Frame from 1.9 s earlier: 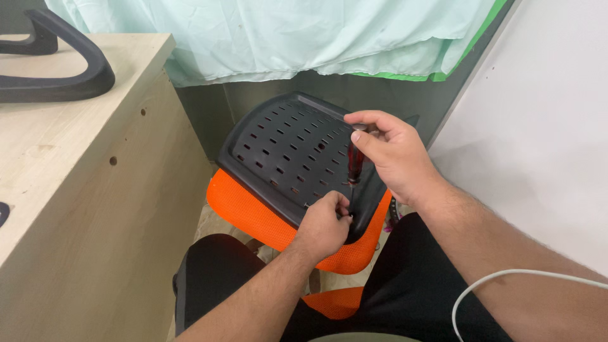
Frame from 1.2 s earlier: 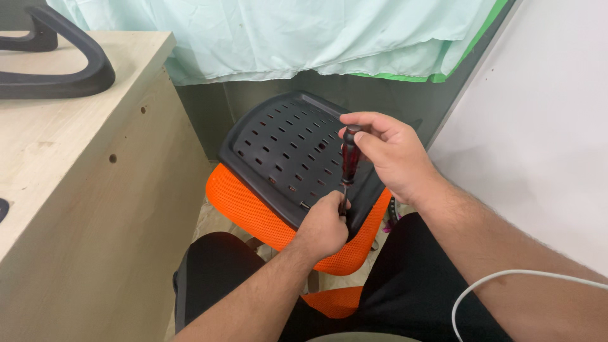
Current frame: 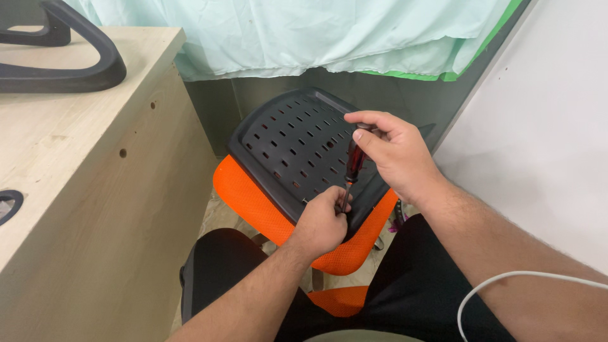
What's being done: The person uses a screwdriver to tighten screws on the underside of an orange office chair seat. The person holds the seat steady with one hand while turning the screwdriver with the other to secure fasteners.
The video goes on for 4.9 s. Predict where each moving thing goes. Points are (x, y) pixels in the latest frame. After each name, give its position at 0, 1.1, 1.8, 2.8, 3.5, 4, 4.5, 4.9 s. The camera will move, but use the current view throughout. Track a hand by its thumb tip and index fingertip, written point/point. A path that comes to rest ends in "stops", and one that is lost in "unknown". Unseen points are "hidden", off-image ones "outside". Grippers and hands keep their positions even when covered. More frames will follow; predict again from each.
left hand: (342, 213)/(349, 200) (362, 167)/(347, 152) (357, 162)/(354, 156) (363, 163)/(354, 155) (356, 156)/(361, 151) (354, 154)/(362, 152) (356, 158)/(358, 158) (347, 151)/(363, 158)
right hand: (356, 132)/(344, 118) (364, 127)/(347, 129) (367, 128)/(351, 125) (366, 123)/(352, 126) (374, 128)/(350, 128) (372, 128)/(351, 125) (362, 129)/(352, 128) (373, 127)/(350, 131)

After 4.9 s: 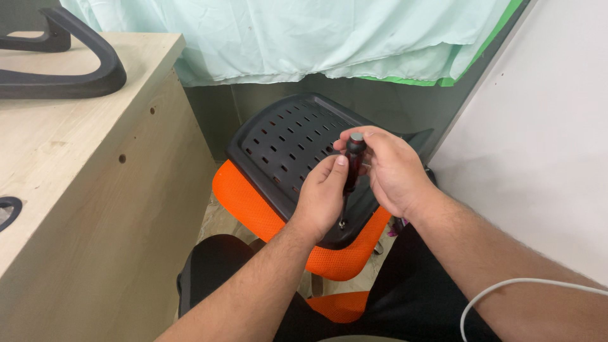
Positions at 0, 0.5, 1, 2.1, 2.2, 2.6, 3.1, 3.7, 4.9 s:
left hand: (344, 157)/(360, 164) (342, 156)/(358, 164) (353, 166)/(355, 164) (351, 165)/(353, 165) (348, 166)/(357, 167) (345, 163)/(356, 162) (351, 171)/(357, 169) (347, 222)/(340, 223) (349, 210)/(344, 211)
right hand: (370, 133)/(346, 137) (366, 138)/(352, 137) (356, 137)/(350, 137) (356, 132)/(346, 138) (366, 133)/(345, 140) (364, 138)/(343, 139) (353, 142)/(347, 129) (353, 148)/(335, 128) (347, 150)/(335, 129)

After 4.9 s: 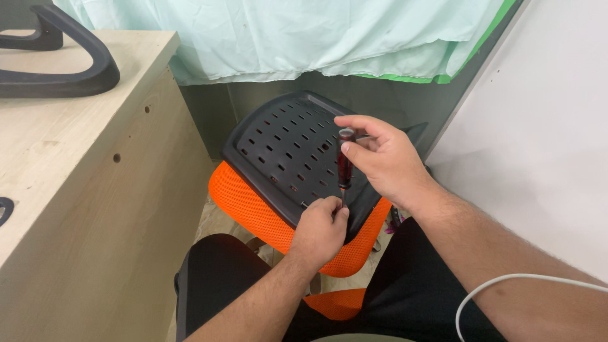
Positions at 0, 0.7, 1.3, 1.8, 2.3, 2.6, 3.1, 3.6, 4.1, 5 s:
left hand: (347, 206)/(343, 207) (346, 206)/(342, 209) (350, 172)/(351, 163) (356, 167)/(356, 159) (354, 171)/(348, 163) (355, 169)/(349, 159) (359, 174)/(346, 165) (356, 168)/(353, 162) (350, 167)/(350, 162) (351, 168)/(357, 164)
right hand: (345, 146)/(333, 125) (344, 146)/(333, 128) (357, 139)/(342, 132) (356, 138)/(341, 131) (348, 141)/(342, 133) (352, 136)/(344, 131) (351, 134)/(344, 135) (355, 134)/(338, 133) (357, 132)/(343, 132) (360, 135)/(341, 130)

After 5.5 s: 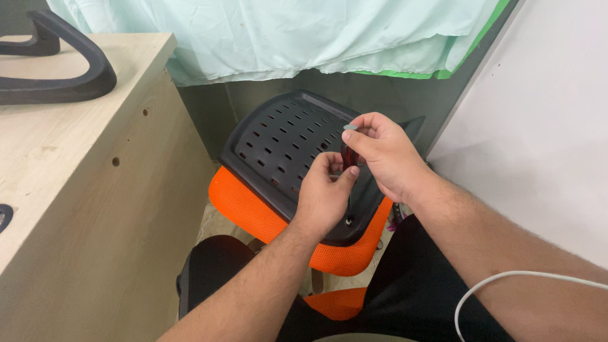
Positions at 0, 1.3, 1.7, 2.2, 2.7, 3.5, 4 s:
left hand: (354, 169)/(346, 163) (359, 181)/(351, 168) (354, 168)/(358, 161) (359, 168)/(349, 163) (348, 159)/(356, 157) stops
right hand: (347, 129)/(344, 125) (347, 149)/(345, 144) (355, 150)/(340, 137) (350, 137)/(349, 129) (359, 132)/(344, 133) (361, 131)/(344, 131) (362, 127)/(345, 130)

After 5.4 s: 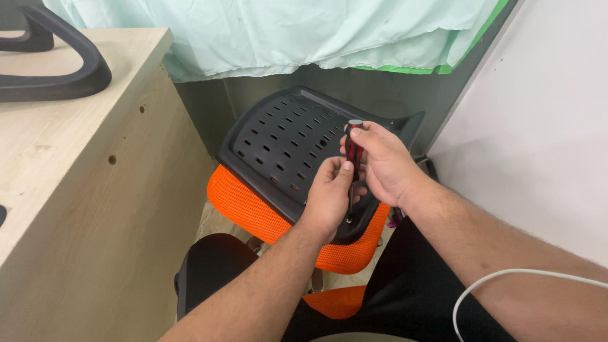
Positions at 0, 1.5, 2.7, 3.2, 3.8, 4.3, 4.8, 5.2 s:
red-handled screwdriver: (353, 163) (348, 160) (348, 173) (341, 173) (351, 169) (417, 148) (404, 165) (338, 170)
black perforated chair panel: (302, 153) (302, 153) (300, 155) (299, 154) (301, 153) (307, 151) (317, 151) (297, 148)
orange office chair seat: (284, 216) (284, 216) (284, 216) (284, 216) (284, 216) (283, 212) (293, 210) (290, 197)
left hand: (348, 161)/(356, 166) (348, 160)/(362, 162) (366, 240)/(344, 219) (360, 234)/(345, 213) (376, 211)/(352, 185) (397, 177)/(384, 147) (386, 180)/(380, 151) (325, 190)/(323, 167)
right hand: (356, 129)/(348, 130) (359, 131)/(342, 122) (340, 150)/(332, 133) (339, 144)/(321, 128) (355, 161)/(351, 112) (404, 156)/(407, 138) (397, 174)/(394, 154) (333, 179)/(326, 163)

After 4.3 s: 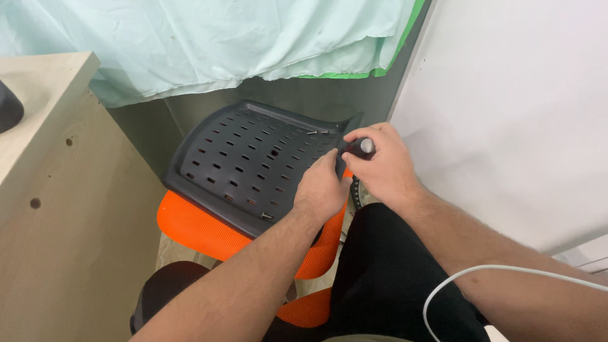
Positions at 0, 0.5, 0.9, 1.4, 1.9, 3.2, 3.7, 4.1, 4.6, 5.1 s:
red-handled screwdriver: (359, 149) (350, 166) (288, 178) (273, 186) (336, 179) (305, 189) (287, 195) (286, 189) (286, 184) (276, 174)
black perforated chair panel: (258, 163) (268, 162) (245, 162) (274, 159) (274, 160) (271, 163) (282, 171) (283, 170) (275, 164) (273, 163)
orange office chair seat: (242, 226) (252, 223) (246, 211) (271, 210) (269, 215) (256, 210) (272, 203) (273, 202) (270, 208) (270, 208)
left hand: (346, 178)/(332, 151) (337, 182)/(329, 156) (280, 200)/(276, 177) (255, 201)/(255, 187) (318, 201)/(320, 195) (293, 212)/(291, 194) (250, 203)/(206, 191) (245, 201)/(217, 190) (241, 190)/(215, 183) (278, 188)/(266, 156)
right hand: (348, 158)/(349, 141) (345, 176)/(341, 157) (284, 188)/(276, 173) (270, 197)/(266, 178) (326, 185)/(327, 166) (298, 200)/(296, 193) (283, 200)/(285, 198) (282, 192)/(281, 186) (280, 187)/(276, 180) (274, 180)/(267, 166)

